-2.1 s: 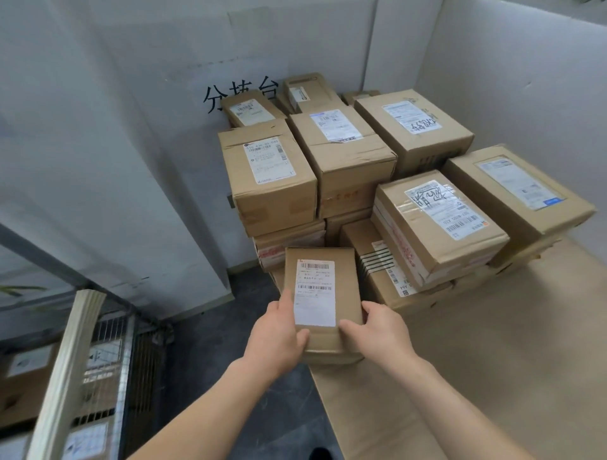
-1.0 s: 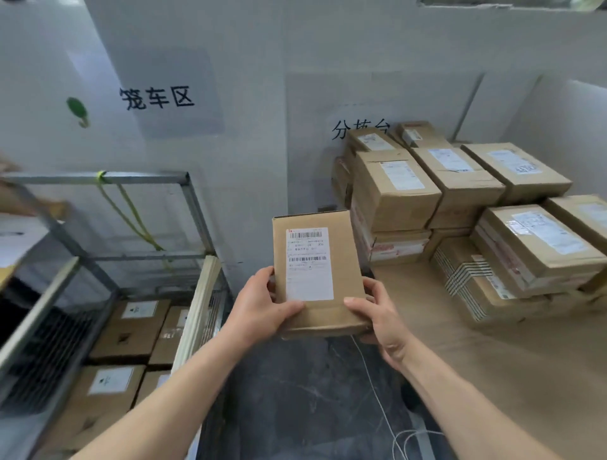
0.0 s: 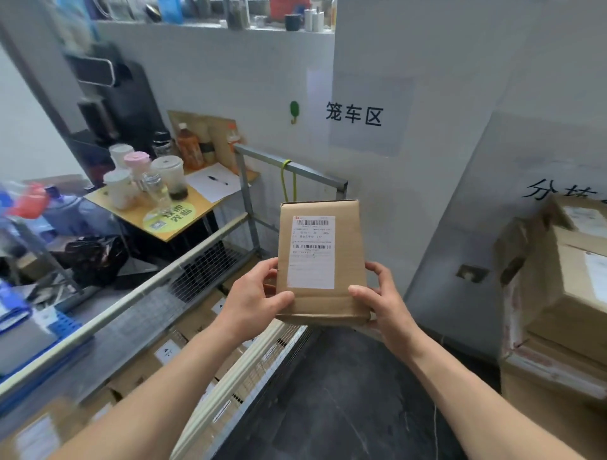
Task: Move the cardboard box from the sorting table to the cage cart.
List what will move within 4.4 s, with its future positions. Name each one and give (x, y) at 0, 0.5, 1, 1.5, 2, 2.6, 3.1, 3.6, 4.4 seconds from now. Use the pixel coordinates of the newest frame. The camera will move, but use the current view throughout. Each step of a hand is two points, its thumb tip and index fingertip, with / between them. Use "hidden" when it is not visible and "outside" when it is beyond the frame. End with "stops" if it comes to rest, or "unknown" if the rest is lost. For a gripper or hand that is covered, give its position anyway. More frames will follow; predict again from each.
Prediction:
small cardboard box with white barcode label: (322, 259) (264, 272) (154, 265) (65, 312) (65, 381) (97, 394) (97, 403) (76, 399) (76, 399)
left hand: (292, 291)/(286, 256) (236, 310)/(228, 275) (115, 304)/(104, 278) outside (9, 425)/outside (68, 432)/(54, 429) (74, 436)/(57, 431) (42, 408)/(27, 400) (145, 296)/(137, 269)
right hand: (348, 288)/(358, 263) (285, 288)/(307, 256) (186, 279)/(211, 246) (103, 317)/(121, 285) (87, 379)/(104, 353) (120, 390)/(121, 373) (112, 393)/(111, 388) (85, 375)/(101, 354) (177, 288)/(213, 261)

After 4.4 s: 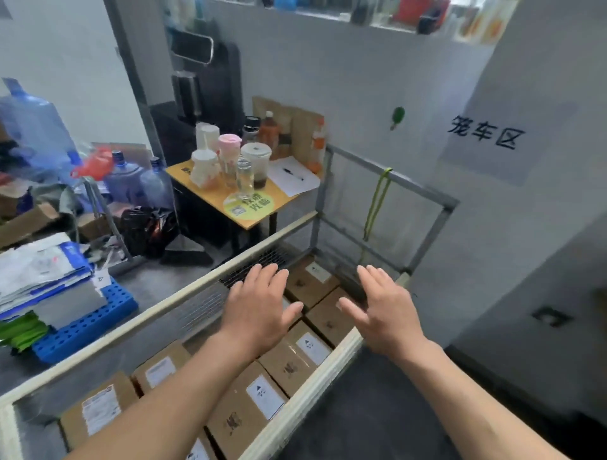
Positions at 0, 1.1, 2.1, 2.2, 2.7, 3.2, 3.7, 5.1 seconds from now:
left hand: (301, 297)/(285, 264) outside outside outside outside outside outside (579, 363)/(570, 329)
right hand: (343, 296)/(359, 270) outside outside outside outside outside outside outside

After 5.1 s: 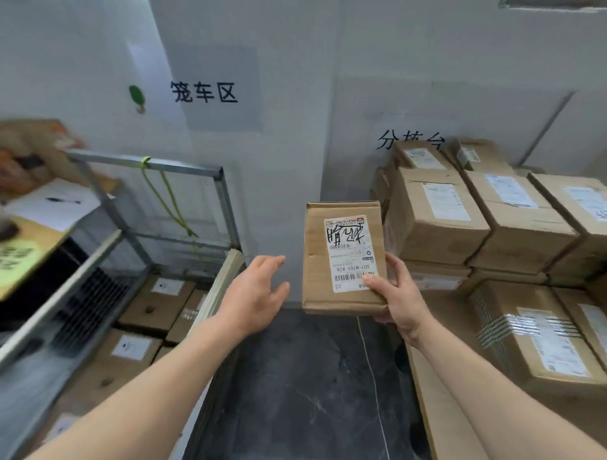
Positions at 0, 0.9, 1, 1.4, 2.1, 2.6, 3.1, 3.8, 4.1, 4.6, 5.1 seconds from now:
cardboard box with black handwriting on label: (344, 257) (145, 294) (112, 303) (10, 342) outside (32, 452) (37, 459) (26, 456) stops
left hand: (285, 280)/(281, 253) (104, 346)/(104, 317) (68, 356)/(68, 324) outside outside outside outside outside outside (142, 282)/(139, 266) (322, 265)/(304, 234)
right hand: (363, 276)/(378, 254) (159, 306)/(181, 270) (128, 313)/(152, 278) (22, 353)/(53, 310) (9, 432)/(25, 399) (44, 444)/(55, 418) (50, 446)/(45, 441) outside outside/(11, 297) (188, 267)/(213, 239) (360, 265)/(382, 234)

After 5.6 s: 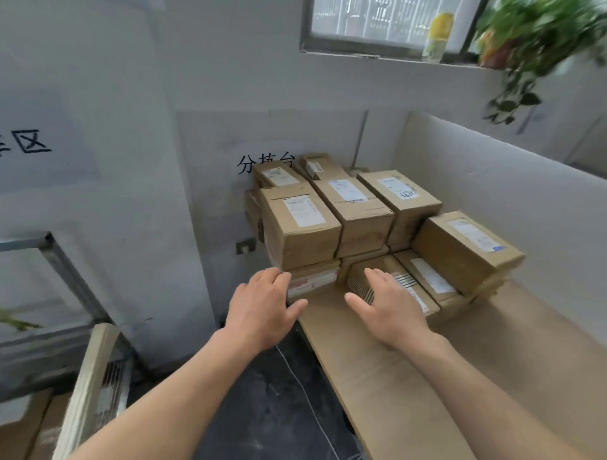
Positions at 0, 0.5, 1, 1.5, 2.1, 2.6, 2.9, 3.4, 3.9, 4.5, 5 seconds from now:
cardboard box with green striped tape: (396, 285) (396, 285) (396, 285) (388, 296) (350, 344) (285, 348) (248, 337) (182, 326) (85, 350) outside outside
left hand: (306, 294)/(290, 268) (360, 300)/(344, 275) (385, 297)/(369, 282) (388, 316)/(374, 290) (338, 364)/(333, 333) (268, 375)/(260, 334) (230, 371)/(223, 331) (172, 368)/(135, 333) (19, 423)/outside outside outside
right hand: (349, 290)/(366, 263) (407, 304)/(419, 290) (410, 299)/(418, 296) (394, 315)/(409, 298) (361, 364)/(365, 356) (298, 382)/(312, 355) (264, 364)/(275, 339) (216, 339)/(218, 310) (127, 351)/(127, 325) outside outside

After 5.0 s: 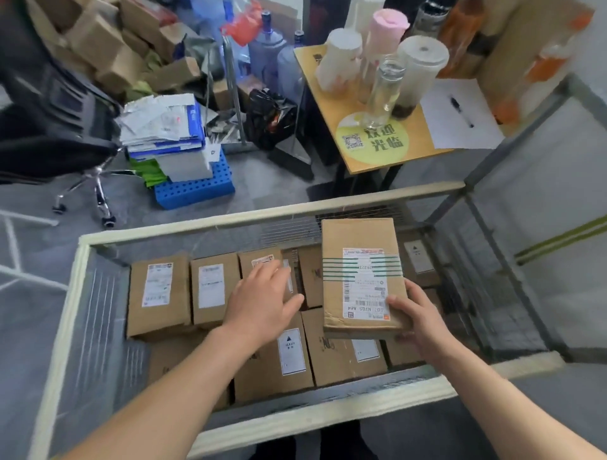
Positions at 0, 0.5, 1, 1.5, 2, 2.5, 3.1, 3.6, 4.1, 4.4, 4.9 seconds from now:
cardboard box with green striped tape: (363, 276) (325, 272) (306, 273) (305, 272) (302, 267) stops
left hand: (301, 289)/(288, 259) (296, 291)/(284, 273) (290, 294)/(279, 279) (293, 291)/(282, 276) (306, 275)/(293, 253) (392, 272)/(380, 234) outside outside unknown
right hand: (383, 299)/(389, 280) (342, 282)/(345, 269) (323, 281)/(322, 269) (322, 276)/(320, 261) (325, 264)/(332, 247) (413, 269)/(429, 244) outside outside unknown

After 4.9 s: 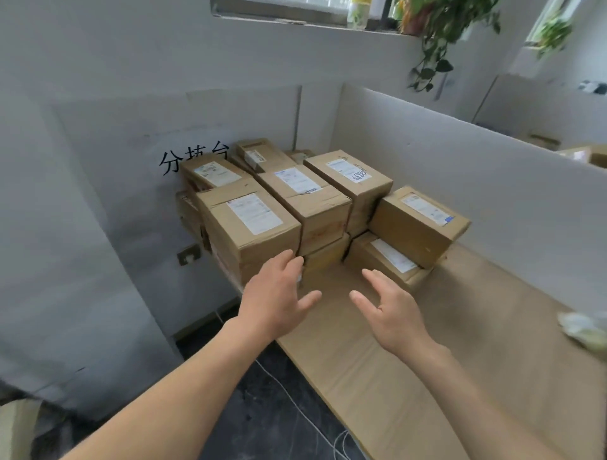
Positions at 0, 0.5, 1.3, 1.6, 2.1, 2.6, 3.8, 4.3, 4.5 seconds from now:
cardboard box with blue-marked label: (421, 219) (421, 219) (426, 233) (428, 241) (420, 260) (301, 306) outside outside outside
left hand: (320, 286)/(300, 248) (412, 242)/(391, 219) (426, 237)/(410, 230) (430, 245)/(411, 232) (416, 270)/(386, 248) (278, 359)/(240, 307) outside outside outside
right hand: (353, 290)/(363, 266) (444, 238)/(451, 227) (449, 219)/(444, 231) (453, 239)/(447, 247) (453, 273)/(444, 258) (341, 333)/(336, 297) (44, 413)/(16, 371) outside outside

